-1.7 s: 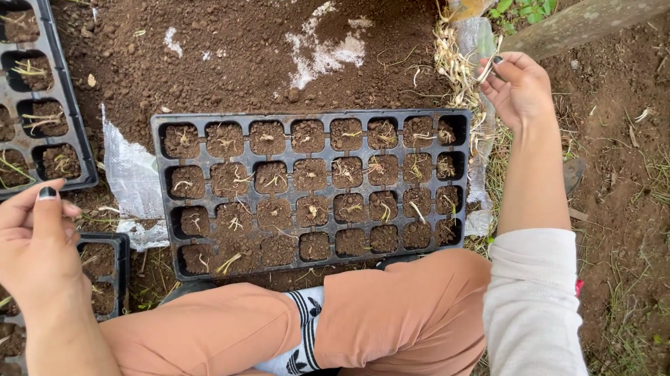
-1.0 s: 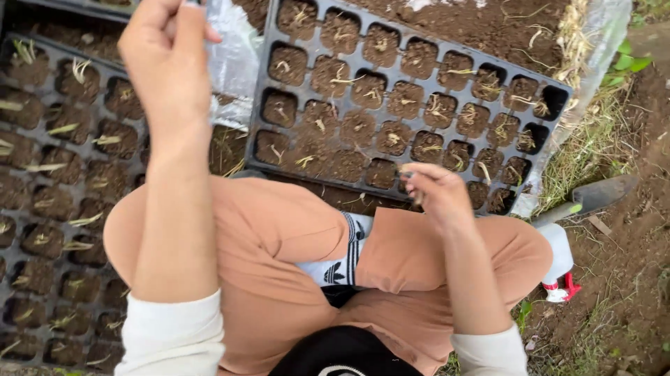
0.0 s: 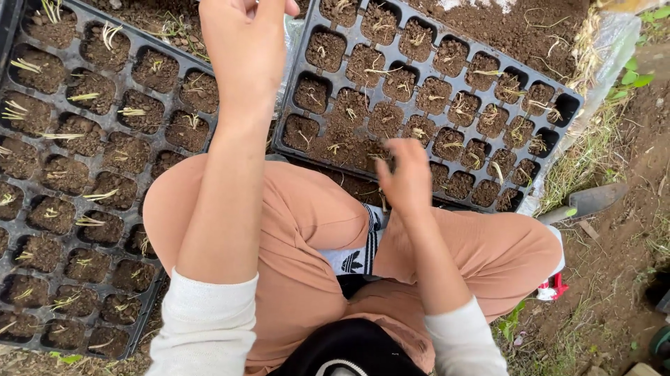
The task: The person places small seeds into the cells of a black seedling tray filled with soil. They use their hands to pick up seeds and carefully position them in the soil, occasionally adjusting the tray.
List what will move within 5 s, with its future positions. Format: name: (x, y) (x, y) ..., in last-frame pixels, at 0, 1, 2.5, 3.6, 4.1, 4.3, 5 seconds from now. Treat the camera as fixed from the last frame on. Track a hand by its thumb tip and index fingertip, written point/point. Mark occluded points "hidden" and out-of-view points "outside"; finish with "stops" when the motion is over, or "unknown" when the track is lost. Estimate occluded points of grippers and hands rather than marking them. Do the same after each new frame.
small bulb with green shoot: hidden hidden hidden (616, 60) outside outside (446, 174)
right hand: (379, 161)/(385, 144) (415, 173)/(411, 168) (583, 100)/(587, 84) (603, 66)/(604, 54) outside outside (448, 176)/(444, 176)

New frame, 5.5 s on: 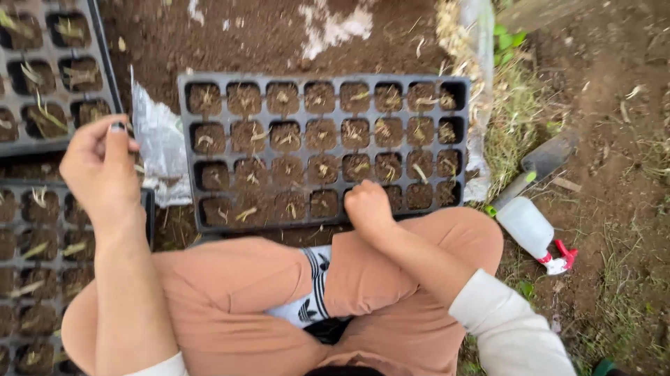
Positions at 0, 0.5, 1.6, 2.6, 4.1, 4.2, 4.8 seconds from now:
small white sprouted seed: hidden hidden (400, 194) (388, 183) (390, 193) stops
left hand: (115, 129)/(124, 114) (112, 130)/(117, 117) (115, 129)/(124, 120) (122, 128)/(128, 115) (113, 141)/(116, 129) (114, 137)/(116, 127) (125, 126)/(130, 118)
right hand: (366, 206)/(360, 211) (460, 75)/(452, 68) (417, 198)/(416, 208) (399, 202)/(392, 201) (437, 201)/(432, 209) (437, 195)/(432, 201) (418, 204)/(412, 208)

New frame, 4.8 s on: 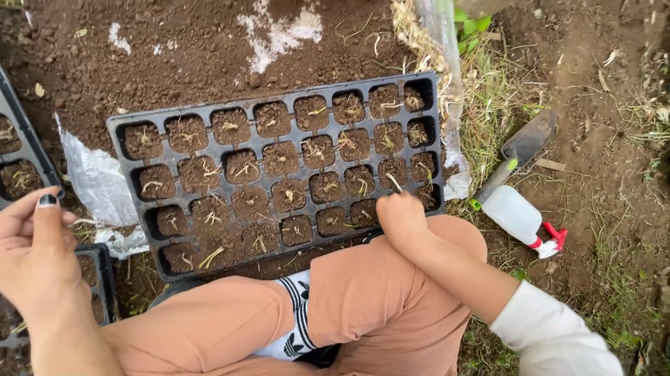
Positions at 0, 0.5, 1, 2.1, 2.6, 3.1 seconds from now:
small pale bulb: hidden hidden hidden (495, 76) (421, 198) (418, 199)
right hand: (399, 213)/(393, 217) (407, 201)/(403, 197) (435, 72)/(437, 64) (498, 83)/(495, 73) (428, 200)/(426, 195) (417, 197)/(427, 202)

